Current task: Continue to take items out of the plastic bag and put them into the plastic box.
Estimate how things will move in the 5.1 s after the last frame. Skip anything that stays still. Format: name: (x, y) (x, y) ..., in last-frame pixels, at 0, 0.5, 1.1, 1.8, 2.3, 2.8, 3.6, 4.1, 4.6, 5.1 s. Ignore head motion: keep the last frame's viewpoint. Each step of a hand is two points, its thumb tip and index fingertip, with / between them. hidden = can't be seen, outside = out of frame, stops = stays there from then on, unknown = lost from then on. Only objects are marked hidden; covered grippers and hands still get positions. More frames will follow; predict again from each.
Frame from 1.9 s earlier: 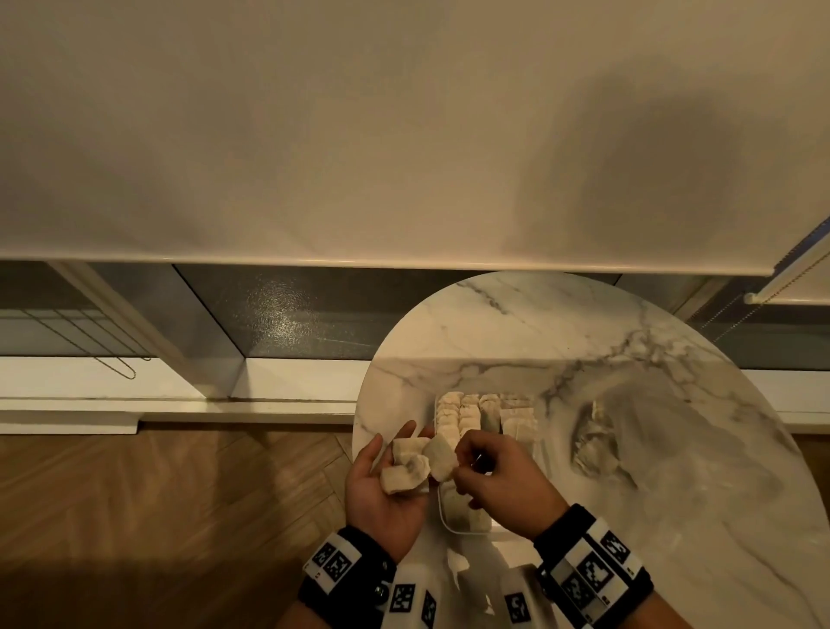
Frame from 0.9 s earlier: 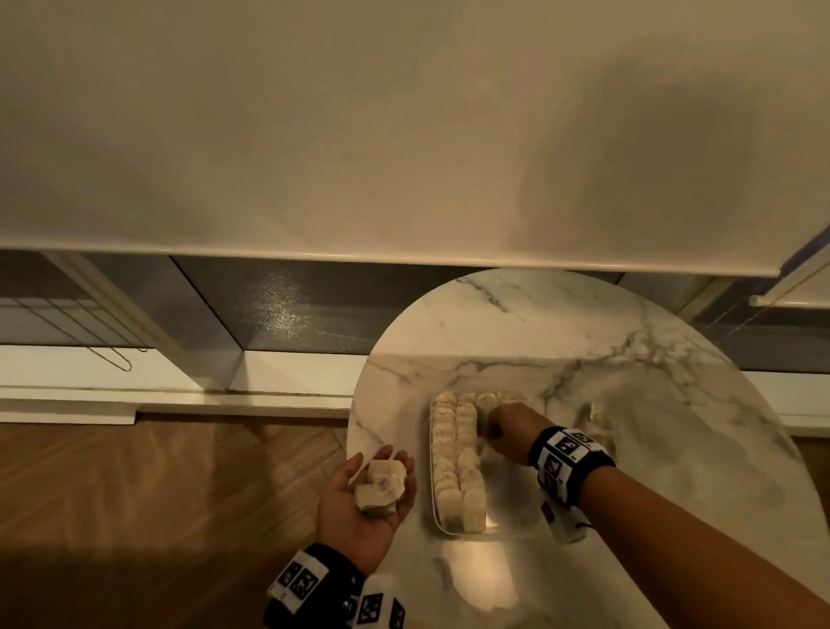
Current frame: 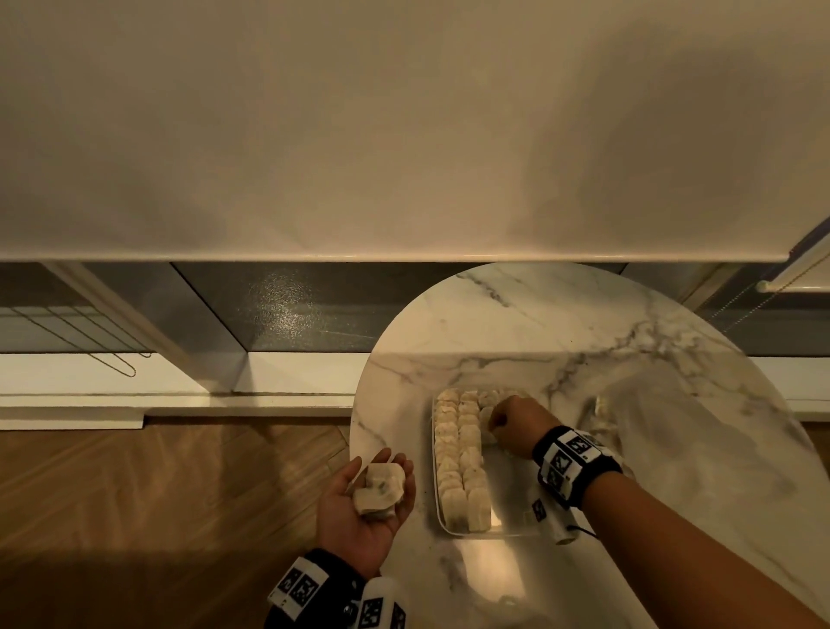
white tea bag: (371, 499) (377, 492) (394, 489) (399, 489) (449, 469) (519, 440) (492, 428) stops
white tea bag: (386, 477) (393, 471) (410, 466) (415, 464) (410, 493) (399, 496) (362, 496) (375, 487) (411, 462) (446, 438)
white tea bag: hidden hidden hidden (410, 507) (403, 524) (393, 528) (361, 527) (371, 519) (403, 503) (407, 506)
left hand: (365, 458)/(395, 450) (371, 452)/(402, 444) (386, 447)/(419, 440) (400, 455)/(419, 439) (400, 477)/(420, 464) (406, 492)/(413, 482) (375, 489)/(374, 477) (386, 481)/(385, 469) (415, 460)/(427, 451) (410, 464)/(427, 463)
right hand: (498, 428)/(491, 433) (494, 445)/(487, 443) (488, 440)/(480, 437) (418, 487)/(435, 503) (469, 463)/(475, 458) (535, 437)/(531, 432) (500, 428)/(499, 434) (491, 446)/(488, 445) (432, 433)/(446, 448) (455, 432)/(461, 441)

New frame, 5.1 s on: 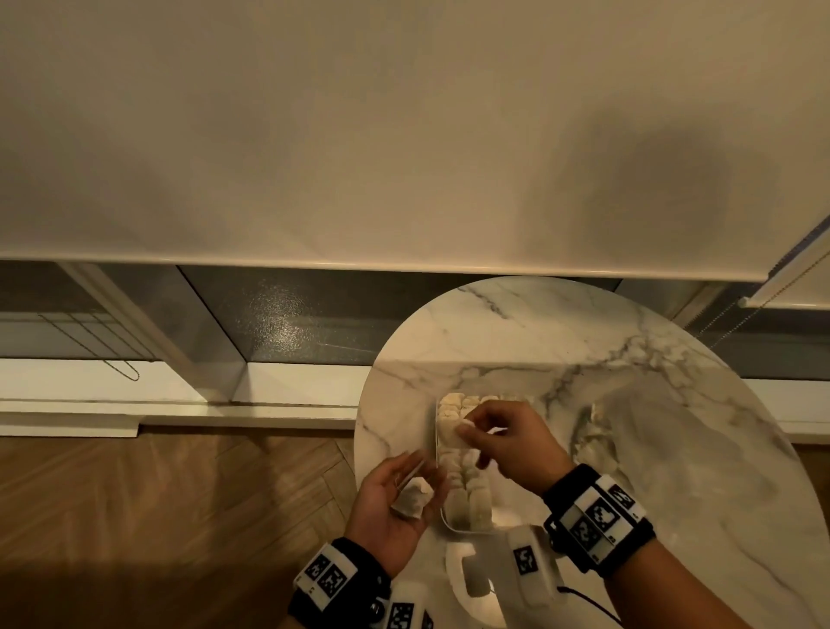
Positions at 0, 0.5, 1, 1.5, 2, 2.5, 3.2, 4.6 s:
white tea bag: (453, 432) (496, 465) (493, 439) (495, 446) (491, 446) (492, 446) (507, 443) hidden
white tea bag: (414, 497) (385, 504) (375, 504) (382, 498) (381, 500) (388, 502) (459, 491) (502, 465)
left hand: (418, 457)/(433, 457) (395, 475)/(401, 462) (384, 472)/(389, 465) (391, 466)/(398, 460) (392, 468)/(399, 460) (399, 470)/(406, 461) (437, 449)/(470, 450) (501, 451)/(499, 427)
right hand: (461, 426)/(467, 435) (511, 462)/(499, 461) (502, 424)/(497, 430) (510, 446)/(507, 453) (490, 445)/(488, 450) (488, 458)/(486, 457) (468, 514)/(465, 489) (508, 456)/(505, 462)

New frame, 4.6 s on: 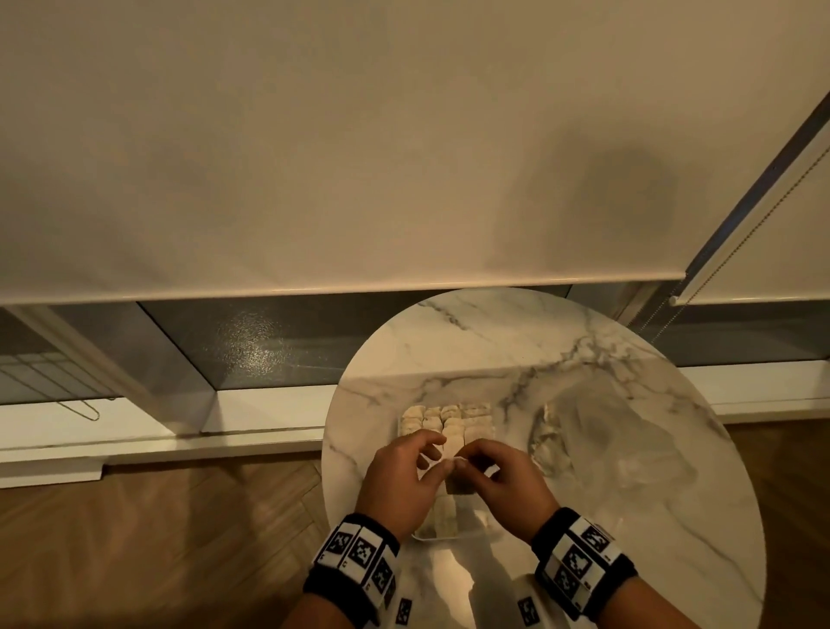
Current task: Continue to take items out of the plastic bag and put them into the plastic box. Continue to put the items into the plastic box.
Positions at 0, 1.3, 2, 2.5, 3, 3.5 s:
clear plastic bag: (610, 434) (610, 434) (610, 434) (610, 434) (610, 434) (599, 420)
left hand: (452, 458)/(449, 436) (403, 491)/(400, 483) (405, 493)/(401, 486) (474, 476)/(481, 468) (651, 526)/(648, 500) (597, 464)/(589, 427)
right hand: (458, 463)/(456, 468) (459, 451)/(465, 449) (460, 455)/(467, 457) (558, 479)/(554, 478) (665, 506)/(640, 486) (639, 459)/(617, 451)

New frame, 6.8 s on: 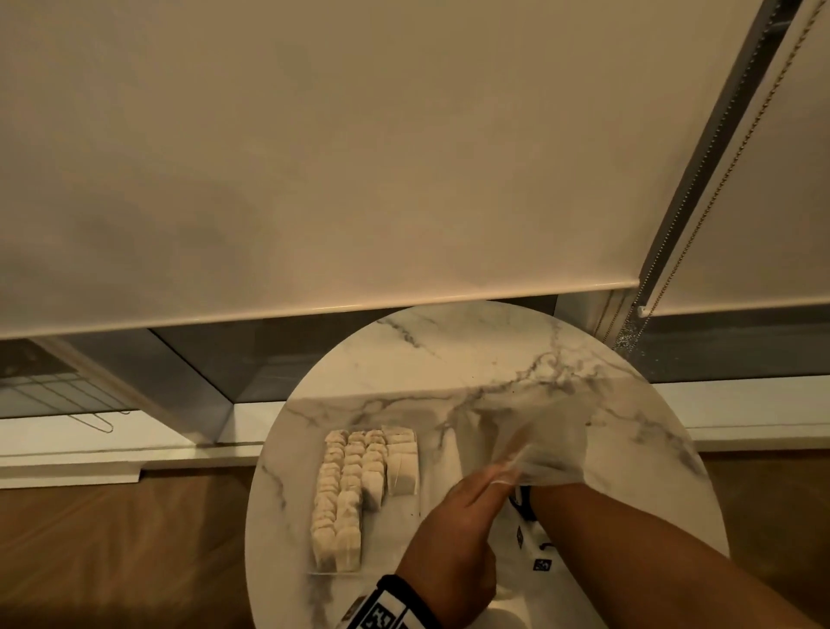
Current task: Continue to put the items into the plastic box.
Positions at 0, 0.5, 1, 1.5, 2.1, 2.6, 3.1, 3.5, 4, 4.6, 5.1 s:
clear plastic bag: hidden hidden (524, 438) (539, 442) (526, 469) stops
bunch of tea bags: hidden hidden (514, 461) (531, 478) (408, 469) (322, 464) (287, 469) (260, 492) (220, 504) (215, 481) (230, 490)
white tea bag: hidden hidden hidden hidden hidden hidden hidden hidden (233, 469) (271, 430) (339, 454)

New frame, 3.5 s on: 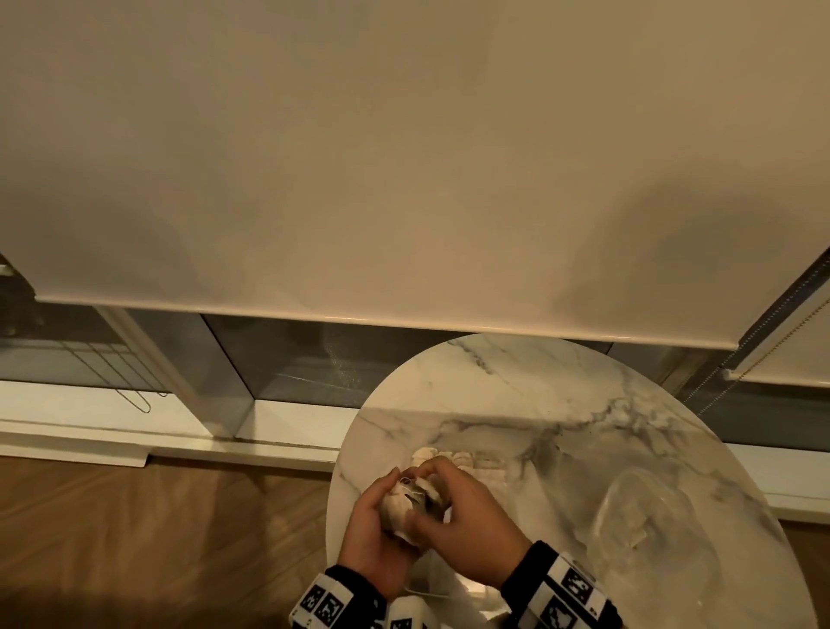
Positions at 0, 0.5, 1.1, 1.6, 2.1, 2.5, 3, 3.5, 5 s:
bunch of tea bags: (410, 506) (359, 512) (351, 487) (361, 497) (357, 511) (353, 510) (338, 506) (331, 506) (383, 516)
white tea bag: hidden (389, 479) (431, 445) (480, 476) (483, 514) (476, 514) (462, 534) (459, 521) hidden
left hand: (404, 472)/(429, 474) (361, 474)/(380, 471) (347, 461)/(368, 454) (358, 471)/(375, 463) (353, 484)/(372, 476) (349, 482)/(368, 475) (336, 478)/(356, 471) (327, 478)/(347, 472) (377, 479)/(403, 473)
right hand: (406, 510)/(410, 485) (392, 478)/(393, 485) (434, 439)/(428, 434) (477, 507)/(469, 474) (475, 519)/(486, 518) (472, 513)/(484, 517) (466, 527)/(468, 526) (462, 509)/(456, 506) (415, 501)/(423, 506)

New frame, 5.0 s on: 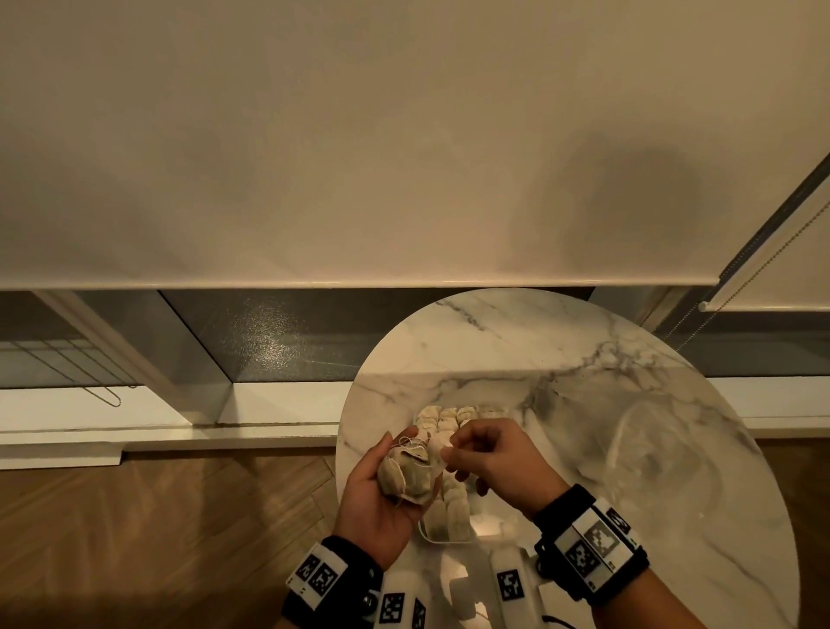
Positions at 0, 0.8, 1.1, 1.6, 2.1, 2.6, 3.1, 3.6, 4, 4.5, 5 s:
bunch of tea bags: (407, 472) (435, 461) (435, 468) (387, 471) (381, 485) (370, 487) (379, 484) (409, 480) (416, 484) (407, 481) (376, 483)
white tea bag: hidden (469, 416) (479, 412) (493, 428) (474, 478) stops
white tea bag: hidden hidden hidden hidden hidden hidden hidden (421, 457) (437, 446) (473, 425) (494, 423)
left hand: (396, 436)/(422, 428) (446, 439)/(449, 419) (446, 441)/(450, 420) (398, 450)/(395, 430) (390, 465)/(388, 442) (380, 465)/(377, 444) (384, 457)/(386, 440) (408, 443)/(426, 434) (424, 450)/(431, 435) (412, 450)/(420, 436) (376, 454)/(382, 440)
right hand: (441, 452)/(450, 456) (478, 416)/(483, 419) (490, 403)/(497, 402) (501, 419)/(498, 415) (480, 473)/(475, 468) (480, 473)/(486, 463) (480, 456)/(486, 443) (422, 443)/(438, 455) (442, 433)/(446, 423) (476, 406)/(468, 401) (492, 447)/(495, 396)

